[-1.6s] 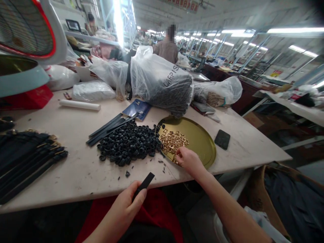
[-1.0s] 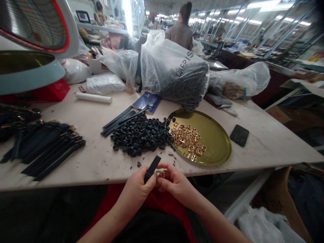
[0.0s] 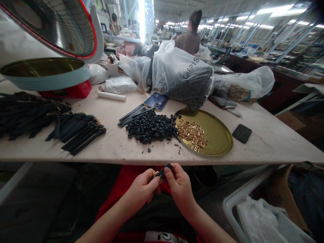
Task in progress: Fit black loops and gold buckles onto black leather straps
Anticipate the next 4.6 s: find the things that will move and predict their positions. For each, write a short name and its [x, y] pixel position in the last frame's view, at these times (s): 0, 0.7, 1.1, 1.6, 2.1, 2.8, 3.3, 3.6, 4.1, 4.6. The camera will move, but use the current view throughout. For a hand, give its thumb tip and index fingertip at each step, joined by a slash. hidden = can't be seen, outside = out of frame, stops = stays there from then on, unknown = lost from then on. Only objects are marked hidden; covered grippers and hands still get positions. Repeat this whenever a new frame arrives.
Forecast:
black leather strap: [161, 173] [159, 159] [156, 147] [157, 165] [154, 172] [153, 166] [156, 167] [156, 173] [157, 189] [152, 178]
gold buckle: [158, 175] [155, 159] [156, 162] [156, 165] [157, 170] hidden hidden hidden hidden hidden
small black loop: hidden hidden [163, 143] [161, 161] hidden hidden hidden hidden hidden hidden
left hand: [163, 176]/[159, 184] [160, 160]/[160, 161] [159, 147]/[158, 152] [160, 167]/[162, 167] [160, 171]/[155, 170] [158, 166]/[156, 167] [158, 168]/[158, 168] [161, 175]/[160, 175] [157, 195]/[164, 187] [151, 183]/[152, 192]
right hand: [166, 171]/[165, 176] [169, 142]/[166, 147] [163, 144]/[165, 146] [162, 161]/[163, 159] [159, 173]/[157, 173] [157, 161]/[159, 160] [161, 164]/[159, 166] [162, 170]/[160, 172] [163, 188]/[161, 193] [157, 176]/[153, 174]

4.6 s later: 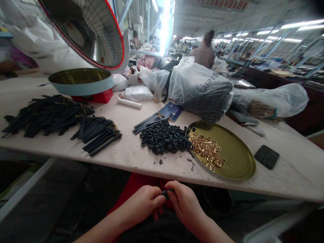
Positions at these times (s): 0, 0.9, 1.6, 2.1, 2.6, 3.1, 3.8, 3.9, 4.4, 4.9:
black leather strap: [165, 194] [152, 167] hidden hidden hidden hidden hidden hidden hidden hidden
bunch of buckled black straps: [99, 133] [99, 133] [95, 127] [91, 116] [94, 120] stops
black leather strap: hidden hidden hidden hidden [147, 118] [157, 153] [167, 168] [168, 169] [167, 171] [171, 175]
small black loop: hidden hidden hidden hidden hidden [176, 146] [176, 163] [176, 163] [174, 166] [175, 173]
left hand: [164, 200]/[164, 211] [153, 170]/[153, 175] [111, 134]/[110, 126] [103, 123]/[99, 115] [150, 117]/[148, 116] [153, 157]/[156, 150] [167, 169]/[165, 175] [167, 169]/[166, 175] [165, 174]/[164, 180] [171, 178]/[172, 174]
right hand: [170, 193]/[166, 190] [156, 166]/[152, 164] [161, 157]/[162, 147] [165, 156]/[165, 148] [171, 155]/[169, 148] [176, 146]/[174, 144] [176, 163]/[171, 161] [177, 162]/[173, 161] [175, 167]/[174, 168] [177, 173]/[178, 174]

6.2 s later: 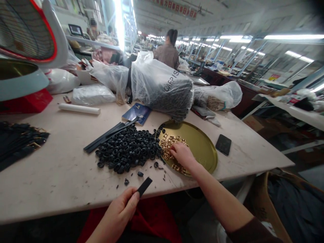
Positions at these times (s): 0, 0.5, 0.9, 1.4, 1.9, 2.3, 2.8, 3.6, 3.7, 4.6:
black leather strap: [142, 189] [147, 181] [136, 211] [140, 215] [140, 202] [140, 199] [136, 212] [128, 211] [128, 211] [133, 216]
gold buckle: hidden [159, 165] [145, 202] [136, 216] [137, 203] [137, 201] [135, 208] hidden hidden [134, 216]
small black loop: hidden hidden hidden hidden hidden hidden hidden [139, 203] [138, 202] [141, 212]
left hand: [140, 194]/[139, 203] [145, 186]/[144, 195] [138, 212]/[137, 224] [141, 220]/[139, 226] [142, 209]/[135, 217] [140, 204]/[135, 212] [139, 216]/[136, 212] [130, 213]/[134, 214] [130, 214]/[134, 217] [135, 216]/[133, 208]
right hand: [172, 149]/[172, 150] [163, 162]/[162, 162] [145, 206]/[150, 202] [141, 215]/[142, 217] [144, 196]/[144, 204] [144, 197]/[144, 202] [145, 205]/[143, 212] [141, 198]/[140, 204] [142, 199]/[140, 204] [144, 201]/[139, 209]

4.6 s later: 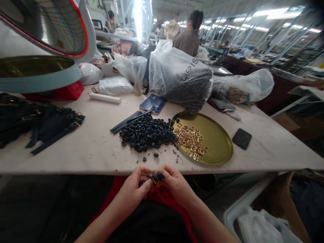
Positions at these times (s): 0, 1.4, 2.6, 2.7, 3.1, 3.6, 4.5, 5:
black leather strap: [152, 179] [157, 187] [152, 192] [153, 197] [152, 197] [151, 204] [152, 212] [148, 198]
gold buckle: [153, 180] [166, 180] [162, 184] [166, 191] [166, 193] [161, 203] [163, 211] [160, 206]
left hand: [153, 179]/[151, 175] [159, 196]/[161, 187] [151, 204]/[148, 212] [151, 209]/[149, 217] [153, 207]/[147, 218] [149, 213]/[145, 225] [148, 226]/outside [144, 203]/[146, 212]
right hand: [162, 169]/[157, 175] [159, 181]/[158, 182] [156, 192]/[155, 190] [156, 199]/[157, 196] [154, 196]/[156, 196] [156, 208]/[154, 209] [155, 217]/[147, 204] [150, 203]/[143, 187]

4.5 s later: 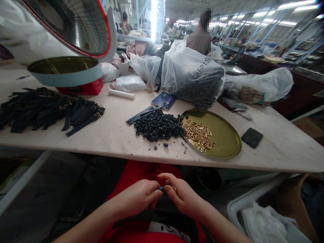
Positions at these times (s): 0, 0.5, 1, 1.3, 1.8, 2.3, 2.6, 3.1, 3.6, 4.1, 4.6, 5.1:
black leather strap: [161, 189] [158, 177] [114, 134] [98, 134] stops
gold buckle: [172, 186] [170, 184] [120, 129] [116, 126] [108, 121] stops
black leather strap: hidden hidden hidden hidden [139, 105] [155, 154] [158, 163] [158, 156] [160, 159] [164, 161] [164, 152] [164, 144]
small black loop: hidden hidden hidden hidden hidden [166, 145] [168, 153] [166, 154] [165, 156] hidden hidden hidden
left hand: [161, 192]/[157, 206] [157, 176]/[158, 184] [117, 133]/[117, 137] [128, 114]/[126, 114] [139, 109]/[139, 109] [157, 156]/[157, 157] [160, 165]/[159, 168] [157, 158]/[162, 155] [158, 160]/[157, 169] [161, 163]/[162, 158] [164, 153]/[162, 160] [170, 147]/[169, 151]
right hand: [166, 187]/[159, 178] [162, 178]/[156, 166] [157, 145]/[157, 140] [162, 147]/[160, 147] [175, 140]/[174, 139] [167, 147]/[168, 149] [170, 152]/[168, 151] [168, 154]/[168, 153] [166, 157]/[166, 155] [163, 165]/[166, 150] [189, 135]/[187, 137] [170, 148]/[172, 151]

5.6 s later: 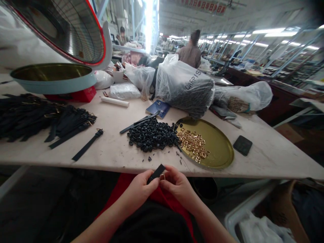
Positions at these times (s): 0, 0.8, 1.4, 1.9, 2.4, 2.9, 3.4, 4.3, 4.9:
black leather strap: [155, 174] [156, 179] [158, 180] [160, 185] [158, 191] [157, 164] [155, 163] [153, 182] [157, 180]
gold buckle: [163, 177] [158, 175] [155, 182] [156, 187] [155, 191] hidden hidden [154, 183] [163, 177]
small black loop: hidden hidden hidden hidden hidden hidden [169, 152] [160, 180] hidden
left hand: [159, 179]/[163, 180] [155, 181]/[156, 191] [158, 184]/[156, 193] [161, 190]/[157, 199] [160, 195]/[153, 204] [159, 166]/[158, 171] [158, 163]/[157, 170] [154, 185]/[157, 178] [160, 180]/[157, 182]
right hand: [160, 182]/[159, 169] [160, 176]/[161, 175] [160, 179]/[159, 183] [163, 180]/[163, 188] [158, 191]/[161, 193] [172, 146]/[171, 148] [169, 154]/[169, 153] [159, 179]/[160, 179] [162, 178]/[162, 181]

